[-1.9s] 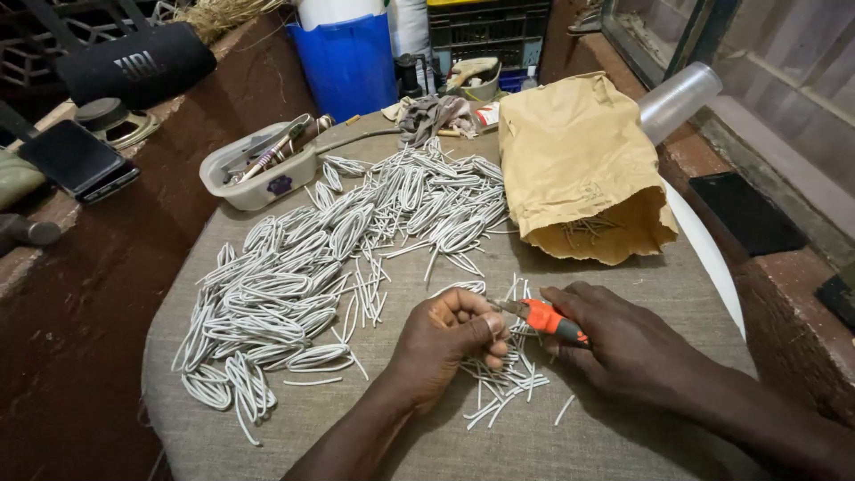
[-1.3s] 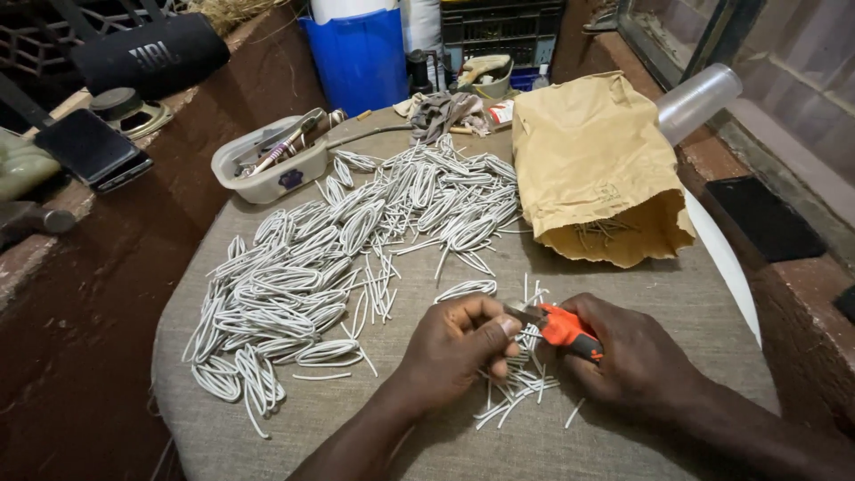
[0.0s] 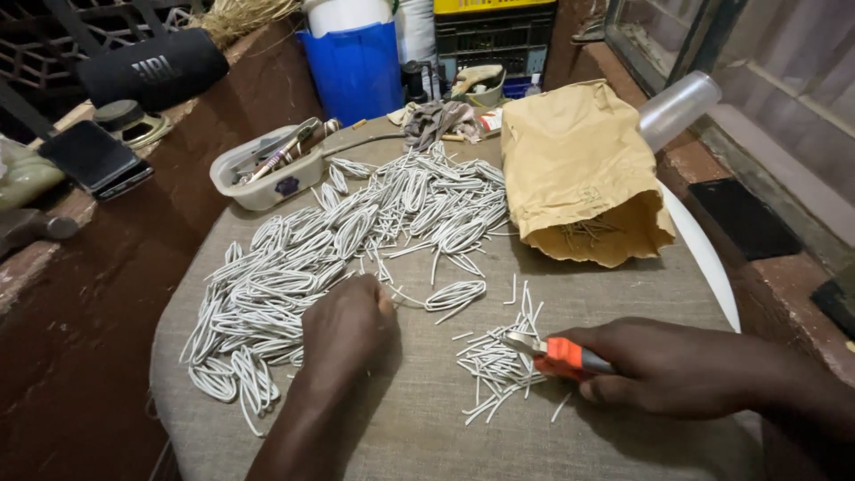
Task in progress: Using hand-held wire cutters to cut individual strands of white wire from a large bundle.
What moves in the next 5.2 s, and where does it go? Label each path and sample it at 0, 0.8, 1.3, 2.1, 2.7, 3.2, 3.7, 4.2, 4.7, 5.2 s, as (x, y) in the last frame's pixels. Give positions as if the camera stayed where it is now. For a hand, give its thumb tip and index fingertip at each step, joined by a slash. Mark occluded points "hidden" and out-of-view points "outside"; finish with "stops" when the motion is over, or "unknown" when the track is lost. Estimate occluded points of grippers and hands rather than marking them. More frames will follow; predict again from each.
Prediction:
orange-handled wire cutters: (561, 355) (551, 320) (548, 325) (553, 330) (558, 352) (562, 350) (556, 320) (552, 324) stops
white wire strand: hidden (488, 289) (504, 311) (511, 323) hidden hidden hidden hidden hidden hidden
white wire strand: hidden hidden hidden hidden hidden hidden (483, 289) (509, 311) (513, 317) (516, 318)
left hand: (380, 310)/(395, 325) (479, 302)/(488, 295) (506, 319)/(507, 322) (511, 328)/(505, 335) (412, 303)/(454, 303) (405, 296)/(408, 308) (463, 306)/(473, 299) (507, 319)/(494, 312) (512, 325)/(516, 337) (516, 327)/(514, 345)
right hand: (585, 393)/(575, 387) (552, 352)/(538, 309) (544, 354)/(535, 314) (540, 345)/(557, 338) (581, 376)/(555, 359) (572, 373)/(554, 323) (547, 347)/(550, 301) (540, 347)/(532, 311) (537, 352)/(529, 306) (532, 360)/(521, 329)

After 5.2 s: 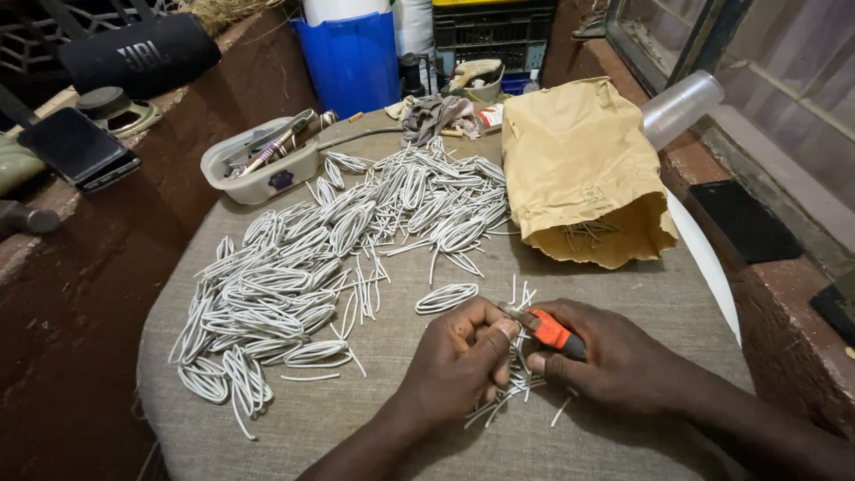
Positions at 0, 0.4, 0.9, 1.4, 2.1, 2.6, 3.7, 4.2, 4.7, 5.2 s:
orange-handled wire cutters: (549, 330) (543, 334) (565, 346) (579, 362) (573, 345) (565, 323) (555, 331) (551, 338) (553, 340) (557, 343)
white wire strand: hidden hidden hidden hidden hidden (488, 283) (511, 326) (513, 332) stops
left hand: (514, 327)/(512, 346) (511, 333)/(507, 351) (518, 349)/(503, 378) (384, 300)/(378, 313) (367, 307)/(379, 312) (476, 313)/(482, 322) (503, 339)/(508, 338) (512, 333)/(513, 341) (514, 343)/(513, 352) (506, 346)/(510, 356)
right hand: (529, 360)/(518, 328) (528, 342)/(544, 349) (560, 379)/(542, 358) (601, 391)/(556, 373) (587, 375)/(577, 370) (563, 348)/(563, 331) (557, 356)/(526, 328) (544, 361)/(516, 328) (528, 363)/(543, 354) (528, 362)/(560, 369)

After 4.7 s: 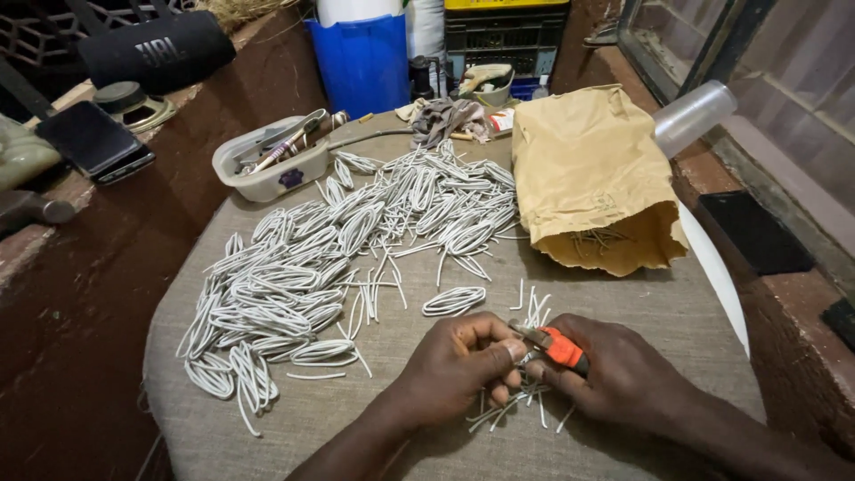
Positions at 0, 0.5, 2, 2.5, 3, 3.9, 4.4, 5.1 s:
orange-handled wire cutters: (560, 347) (564, 350) (561, 339) (565, 330) (559, 345) (565, 350) (571, 361) (555, 354)
white wire strand: hidden hidden hidden (515, 319) (522, 335) (521, 344) hidden hidden
left hand: (522, 349)/(521, 358) (516, 352)/(519, 362) (410, 291)/(394, 298) (508, 339)/(500, 343) (522, 343)/(514, 346) (520, 353)/(516, 359) (387, 289)/(401, 286) (375, 278)/(373, 273)
right hand: (535, 369)/(550, 361) (535, 368)/(567, 376) (561, 359)/(551, 318) (557, 359)/(555, 327) (559, 367)/(562, 358) (549, 368)/(571, 377) (551, 390)/(574, 372) (556, 389)/(590, 377)

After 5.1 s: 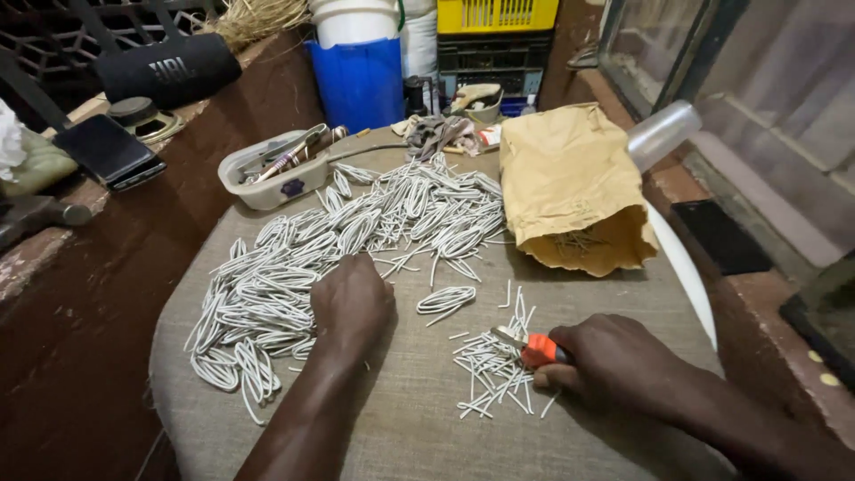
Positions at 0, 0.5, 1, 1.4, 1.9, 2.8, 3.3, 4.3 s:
orange-handled wire cutters: (538, 350) (544, 360) (558, 345) (566, 333) (541, 371) (529, 367) (526, 366) (534, 366)
white wire strand: hidden hidden hidden (486, 298) (482, 310) (479, 330) (485, 328) (486, 331)
left hand: (372, 281)/(370, 278) (363, 289)/(376, 289) (400, 270)/(395, 275) (466, 318)/(471, 328) (461, 321)/(466, 335) (478, 335)/(477, 344) (473, 337)/(481, 340) (488, 332)/(481, 342)
right hand: (539, 382)/(571, 370) (543, 389)/(577, 375) (556, 379)/(580, 376) (545, 355)/(542, 342) (521, 391)/(535, 411) (534, 421)/(515, 364) (537, 420)/(517, 358) (527, 390)/(536, 372)

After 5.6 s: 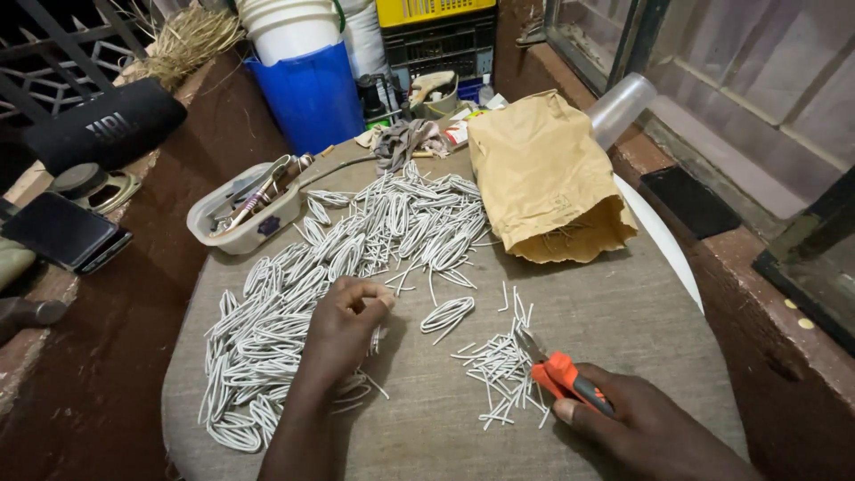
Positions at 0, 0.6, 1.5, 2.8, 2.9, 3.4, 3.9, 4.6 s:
orange-handled wire cutters: (557, 371) (543, 368) (537, 367) (544, 368) (542, 367) (538, 360) (552, 371) (550, 373)
white wire strand: (389, 294) (463, 318) (492, 346) (501, 343) (500, 343) (497, 343) hidden hidden
left hand: (391, 297)/(392, 303) (456, 333)/(468, 311) (491, 351)/(481, 333) (498, 348)/(511, 367) (497, 350)/(502, 361) (492, 346)/(491, 365) (436, 331)/(440, 351) (426, 314)/(431, 324)
right hand: (555, 404)/(530, 381) (545, 403)/(539, 357) (543, 402)/(543, 350) (544, 402)/(539, 342) (539, 401)/(536, 342) (539, 383)/(535, 364) (547, 400)/(552, 398) (552, 407)/(530, 351)

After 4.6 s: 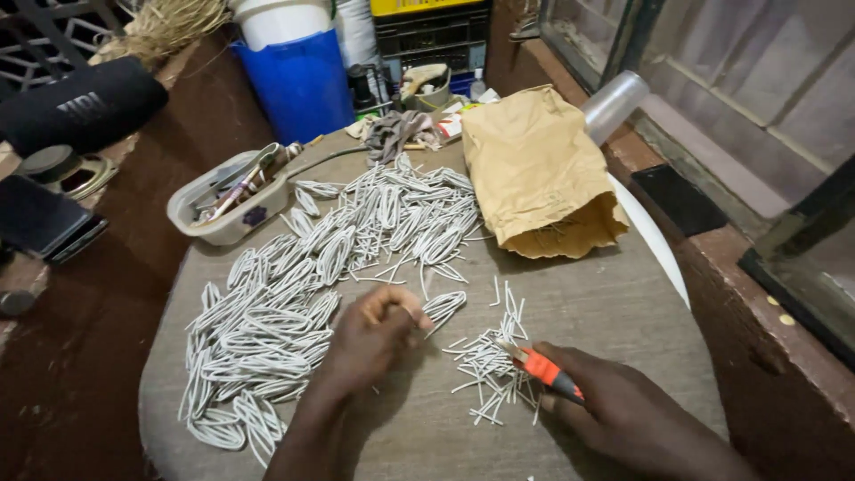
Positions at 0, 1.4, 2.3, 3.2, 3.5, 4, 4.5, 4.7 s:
white wire strand: (425, 294) (492, 337) (498, 340) (503, 338) (501, 338) (505, 348) (477, 344) hidden
left hand: (416, 307)/(421, 317) (491, 344)/(486, 371) (498, 344)/(493, 366) (496, 345)/(494, 363) (493, 344)/(495, 357) (499, 355)/(511, 365) (477, 351)/(479, 358) (428, 323)/(436, 306)
right hand: (542, 400)/(520, 344) (514, 375)/(515, 357) (531, 378)/(520, 348) (544, 388)/(538, 325) (540, 380)/(525, 336) (539, 396)/(516, 372) (550, 386)/(541, 325) (565, 394)/(550, 326)

